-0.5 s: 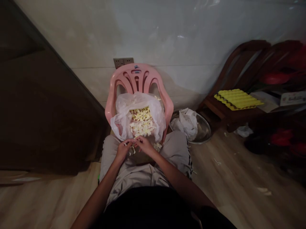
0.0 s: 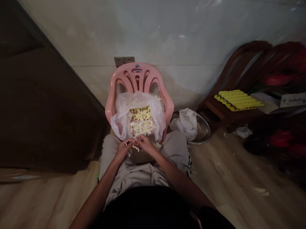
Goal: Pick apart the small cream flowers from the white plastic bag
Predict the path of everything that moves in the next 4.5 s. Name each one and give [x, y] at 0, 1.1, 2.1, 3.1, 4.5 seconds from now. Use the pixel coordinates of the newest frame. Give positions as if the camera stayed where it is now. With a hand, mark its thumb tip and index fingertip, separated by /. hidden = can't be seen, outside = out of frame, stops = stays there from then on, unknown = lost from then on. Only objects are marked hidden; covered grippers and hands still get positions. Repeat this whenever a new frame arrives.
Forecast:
small bunch of cream flowers: [135, 146] [134, 145] [132, 140] [134, 142] [133, 144]

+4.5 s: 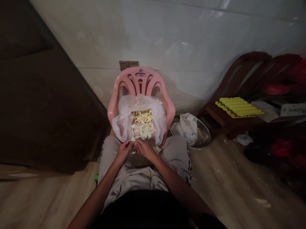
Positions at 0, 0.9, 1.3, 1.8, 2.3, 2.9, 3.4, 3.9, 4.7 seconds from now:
right hand: [136, 143]/[134, 146] [135, 142]/[135, 145] [136, 143]/[136, 147] [135, 145]/[134, 147] [137, 145]/[136, 147] [141, 140]/[142, 141] [138, 142]/[135, 141] [132, 142]/[134, 144] [133, 142]/[134, 144]

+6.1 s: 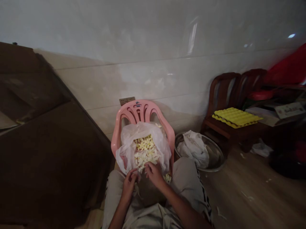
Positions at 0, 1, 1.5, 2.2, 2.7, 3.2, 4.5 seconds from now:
left hand: [137, 172]/[138, 169] [140, 174]/[142, 176] [140, 173]/[143, 177] [141, 174]/[144, 178] [142, 175]/[144, 180] [142, 175]/[142, 181] [141, 174]/[144, 177]
right hand: [146, 166]/[144, 167] [140, 173]/[139, 175] [140, 173]/[139, 174] [142, 173]/[142, 177] [143, 178]/[142, 177] [148, 166]/[149, 170] [142, 174]/[140, 176]

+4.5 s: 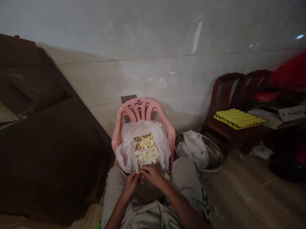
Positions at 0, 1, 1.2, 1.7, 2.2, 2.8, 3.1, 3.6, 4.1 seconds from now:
small bunch of cream flowers: [138, 170] [137, 172] [138, 172] [139, 172] [140, 170] [142, 171] [153, 175] [140, 167] [137, 172]
left hand: [140, 171]/[143, 175] [142, 172]/[145, 174] [142, 172]/[145, 173] [142, 172]/[143, 176] [142, 174]/[141, 180] [143, 175]/[142, 182] [130, 169]/[130, 176] [141, 171]/[142, 177] [139, 170]/[138, 176]
right hand: [141, 171]/[139, 173] [141, 170]/[140, 172] [142, 170]/[140, 173] [142, 171]/[142, 175] [142, 174]/[142, 179] [144, 174]/[144, 179] [155, 159]/[152, 162] [143, 171]/[140, 174] [139, 172]/[138, 179]

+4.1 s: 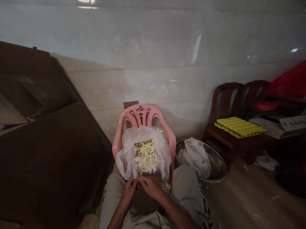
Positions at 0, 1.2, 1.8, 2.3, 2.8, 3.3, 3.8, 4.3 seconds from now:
small bunch of cream flowers: [137, 179] [138, 178] [138, 177] [139, 177] [139, 177] [139, 177] [153, 183] [154, 182]
left hand: [139, 177]/[138, 184] [138, 177]/[138, 182] [139, 177]/[139, 182] [140, 178]/[140, 183] [139, 179]/[140, 184] [140, 180]/[140, 185] [134, 176]/[133, 182] [127, 174]/[128, 182]
right hand: [139, 179]/[138, 187] [138, 179]/[138, 180] [138, 179]/[139, 180] [139, 177]/[139, 177] [137, 179]/[140, 179] [137, 181]/[141, 184] [153, 165]/[154, 169] [157, 161]/[157, 166]

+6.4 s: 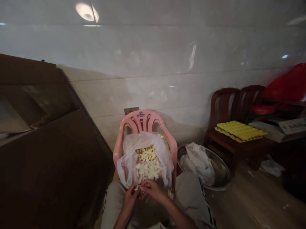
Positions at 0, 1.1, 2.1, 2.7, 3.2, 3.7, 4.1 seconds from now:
small bunch of cream flowers: [138, 187] [137, 187] [140, 186] [142, 185] [142, 186] [141, 189] [139, 195]
left hand: [141, 186]/[142, 184] [140, 186]/[141, 183] [141, 187]/[141, 181] [141, 187]/[142, 180] [144, 191]/[142, 182] [142, 189]/[141, 188] [135, 184]/[135, 187]
right hand: [141, 188]/[143, 187] [141, 188]/[143, 188] [140, 187]/[143, 188] [139, 189]/[141, 194] [142, 192]/[143, 194] [140, 195]/[142, 197] [148, 208]/[148, 210]

